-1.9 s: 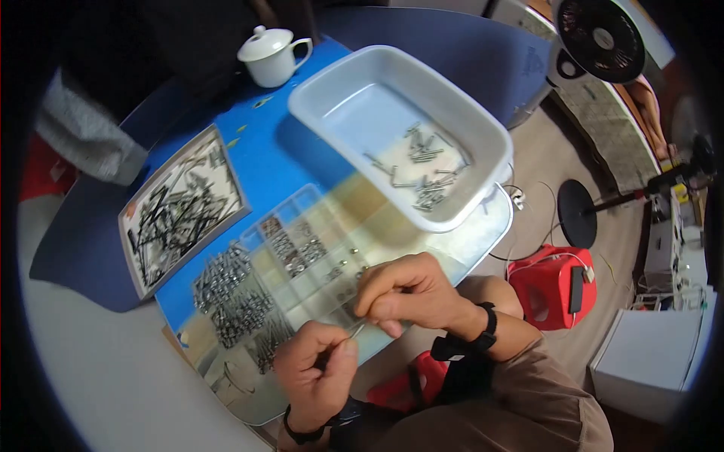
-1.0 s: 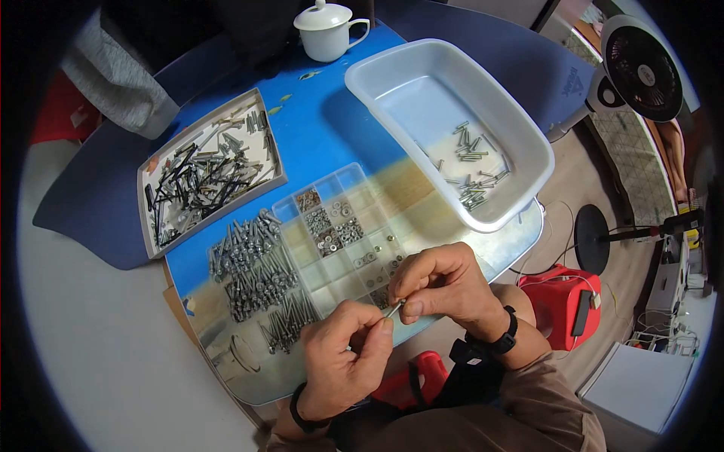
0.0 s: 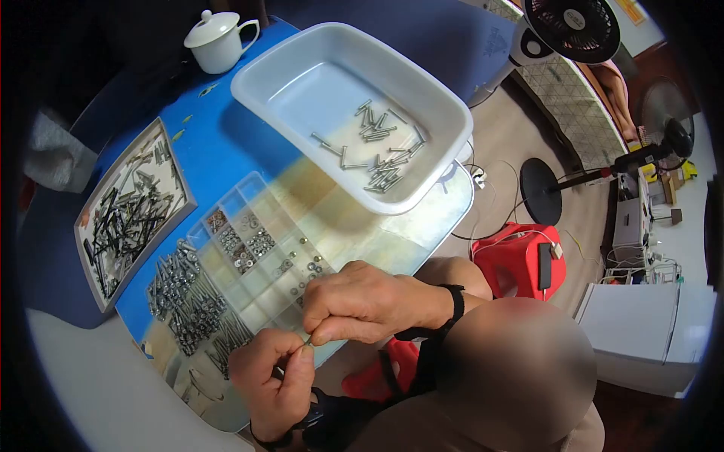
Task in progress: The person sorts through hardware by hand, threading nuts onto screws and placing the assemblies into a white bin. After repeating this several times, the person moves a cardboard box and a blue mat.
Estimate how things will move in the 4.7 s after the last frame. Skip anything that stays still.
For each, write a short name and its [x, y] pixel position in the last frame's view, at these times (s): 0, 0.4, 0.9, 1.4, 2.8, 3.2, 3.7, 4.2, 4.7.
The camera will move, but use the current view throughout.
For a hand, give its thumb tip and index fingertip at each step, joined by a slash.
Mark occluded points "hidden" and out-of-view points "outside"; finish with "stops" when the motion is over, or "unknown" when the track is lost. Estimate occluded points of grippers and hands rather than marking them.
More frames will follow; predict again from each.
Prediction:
long silver screw: [307, 341] [321, 354] [319, 347] hidden hidden hidden hidden [314, 305] [305, 311]
left hand: [306, 351]/[300, 353] [307, 358]/[304, 364] [300, 345]/[300, 355] [306, 340]/[311, 340] [320, 332]/[316, 333] [321, 329]/[317, 335] [319, 318]/[315, 324] [309, 317]/[304, 319] [297, 321]/[291, 326]
right hand: [320, 346]/[320, 332] [336, 365]/[331, 345] [337, 352]/[334, 337] [362, 347]/[358, 331] [334, 330]/[357, 322] [344, 327]/[360, 313] [330, 311]/[346, 297] [323, 309]/[321, 298] [316, 315]/[315, 301]

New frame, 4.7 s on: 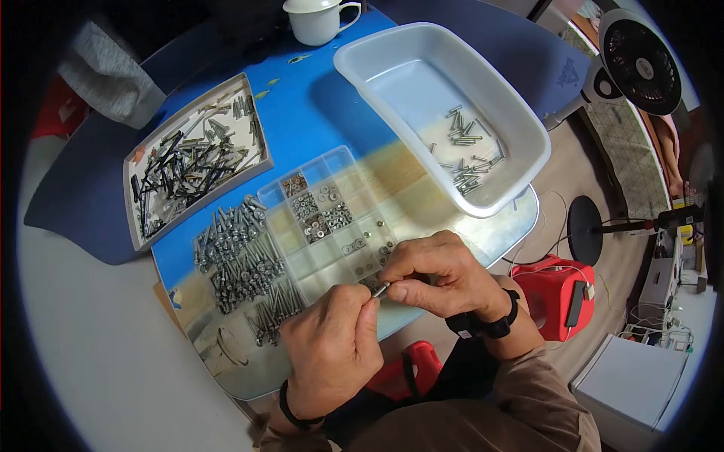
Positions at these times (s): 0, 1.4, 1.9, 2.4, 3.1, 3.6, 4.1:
long silver screw: [380, 290] [380, 295] [379, 296] [379, 297] [396, 293] hidden hidden
left hand: [370, 299]/[363, 303] [375, 305]/[366, 304] [371, 303]/[365, 307] [380, 306]/[368, 298] [374, 311]/[360, 313] [380, 339]/[361, 314] [388, 349]/[372, 333]
right hand: [390, 297]/[390, 283] [390, 305]/[392, 284] [392, 304]/[392, 286] [393, 298]/[393, 285] [393, 305]/[398, 282] [395, 313]/[407, 289] [428, 291]/[424, 263]

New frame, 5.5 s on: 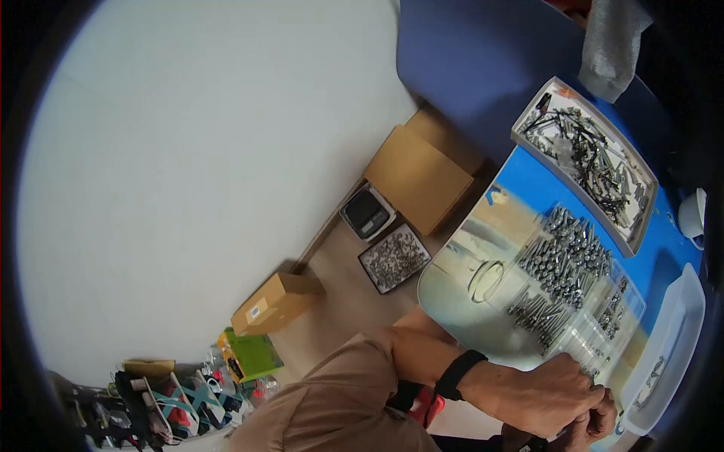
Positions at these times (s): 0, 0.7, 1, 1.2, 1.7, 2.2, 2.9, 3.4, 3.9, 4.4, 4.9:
long silver screw: hidden hidden hidden hidden hidden hidden [594, 367] [598, 377] [601, 387] [602, 386] [596, 383]
small silver nut: hidden hidden hidden hidden hidden hidden [601, 377] [604, 387] [608, 398] [608, 396] [603, 392]
left hand: [566, 413]/[581, 396] [573, 402]/[580, 400] [581, 389]/[579, 393] [595, 386]/[588, 387] [597, 378]/[589, 379] [591, 375]/[584, 377] [585, 355]/[584, 359] [585, 367]/[585, 370] [595, 375]/[591, 375] [597, 374]/[591, 374] [590, 368]/[587, 370]
right hand: [585, 411]/[586, 397] [577, 405]/[584, 394] [591, 414]/[591, 412] [598, 418]/[599, 415] [599, 413]/[597, 404] [593, 399]/[589, 397] [597, 386]/[595, 379] [599, 394]/[598, 393] [606, 401]/[601, 402] [607, 402]/[600, 399] [599, 399]/[597, 397]

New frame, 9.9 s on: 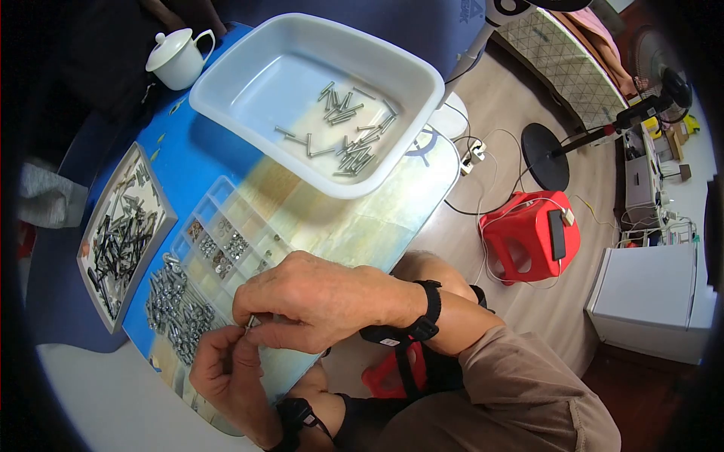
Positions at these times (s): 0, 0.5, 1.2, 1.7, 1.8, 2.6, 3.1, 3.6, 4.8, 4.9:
long silver screw: [250, 324] [248, 330] [249, 333] [257, 336] [255, 338] [251, 346] [258, 340] [250, 334] [250, 345] [253, 341]
small silver nut: [249, 327] [245, 334] [247, 335] [252, 338] [252, 338] [253, 342] [254, 344] [249, 333] [254, 340] [255, 341]
left hand: [248, 332]/[242, 336] [239, 337]/[239, 340] [238, 342]/[241, 347] [240, 345]/[242, 343] [248, 346]/[247, 344] [247, 351]/[248, 352] [250, 348]/[250, 350] [244, 339]/[244, 341] [249, 349]/[246, 352] [248, 348]/[246, 352]
right hand: [260, 333]/[265, 325] [261, 336]/[257, 328] [264, 343]/[264, 335] [263, 342]/[263, 331] [262, 341]/[263, 330] [260, 351]/[255, 340] [261, 350]/[260, 340] [257, 340]/[250, 328] [261, 346]/[256, 334] [260, 346]/[255, 336]

